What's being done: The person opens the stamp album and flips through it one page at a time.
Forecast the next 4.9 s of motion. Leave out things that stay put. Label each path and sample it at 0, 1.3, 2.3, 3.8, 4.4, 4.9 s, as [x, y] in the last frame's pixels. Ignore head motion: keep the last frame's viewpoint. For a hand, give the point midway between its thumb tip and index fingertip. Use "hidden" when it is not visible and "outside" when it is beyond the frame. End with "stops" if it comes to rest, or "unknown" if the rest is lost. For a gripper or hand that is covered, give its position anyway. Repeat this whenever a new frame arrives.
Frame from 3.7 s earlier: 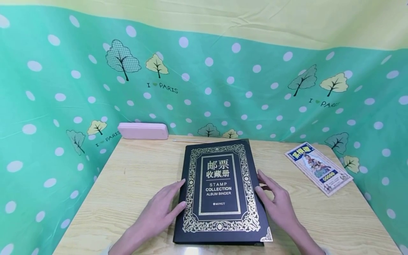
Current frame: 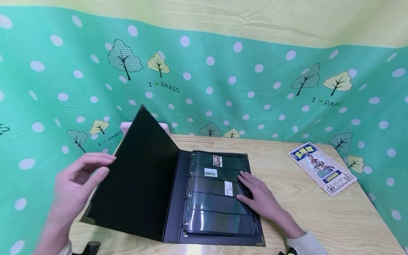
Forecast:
black stamp album binder cover: [138, 183] [133, 188] stops
left hand: [103, 165] [150, 195] [175, 198] [190, 210] stops
right hand: [236, 187] [236, 187] [236, 185] [242, 174] [242, 166] [240, 167]

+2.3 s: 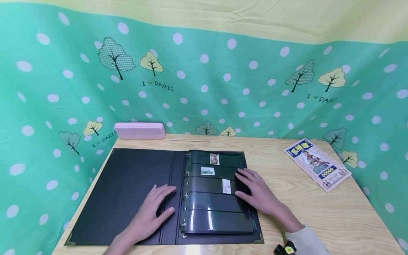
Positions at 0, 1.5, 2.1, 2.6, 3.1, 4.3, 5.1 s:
left hand: [171, 199] [187, 211] [186, 211] [184, 209] [184, 209] [184, 209] [177, 200]
right hand: [233, 184] [239, 172] [238, 164] [237, 166] [236, 168] [236, 162] [238, 160]

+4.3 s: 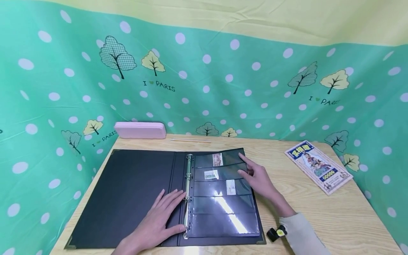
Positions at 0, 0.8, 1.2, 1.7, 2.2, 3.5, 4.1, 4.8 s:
black album page with reddish, green and white stamps: [222, 193] [218, 188] [212, 184] [206, 184] [197, 182] [181, 183] [173, 182] [154, 185]
left hand: [184, 210] [177, 201] [171, 194] [189, 175] [197, 168] [175, 162] [165, 158] [127, 168]
right hand: [237, 163] [239, 161] [226, 173] [217, 186] [202, 208] [229, 182] stops

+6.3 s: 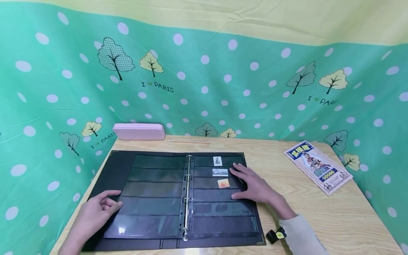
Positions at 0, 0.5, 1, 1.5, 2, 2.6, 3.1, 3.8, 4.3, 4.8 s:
left hand: [117, 200] [119, 202] [127, 198] [157, 199] [171, 193] [165, 189] stops

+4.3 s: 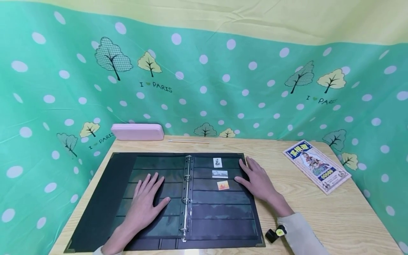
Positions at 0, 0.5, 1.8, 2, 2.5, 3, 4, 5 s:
black album page with white, grey and orange stamps: [221, 197] [221, 197] [220, 197] [220, 196] [221, 196] [221, 194] [217, 190] [208, 190]
right hand: [237, 170] [236, 168] [234, 170] [234, 169] [236, 167] [243, 158] [238, 163] [219, 183]

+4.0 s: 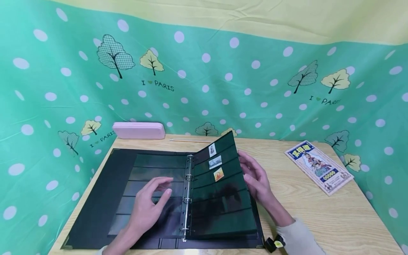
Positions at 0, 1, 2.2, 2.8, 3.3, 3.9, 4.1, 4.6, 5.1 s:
black album page with white, grey and orange stamps: [219, 190] [210, 190] [189, 181] [177, 180] [173, 181] [157, 183] [151, 187] [149, 193] [151, 195]
left hand: [169, 186] [213, 158] [185, 156] [166, 158] [163, 155] [139, 157] [127, 163] [113, 185] [119, 192]
right hand: [240, 163] [221, 183] [230, 170] [230, 179] [229, 180] unknown

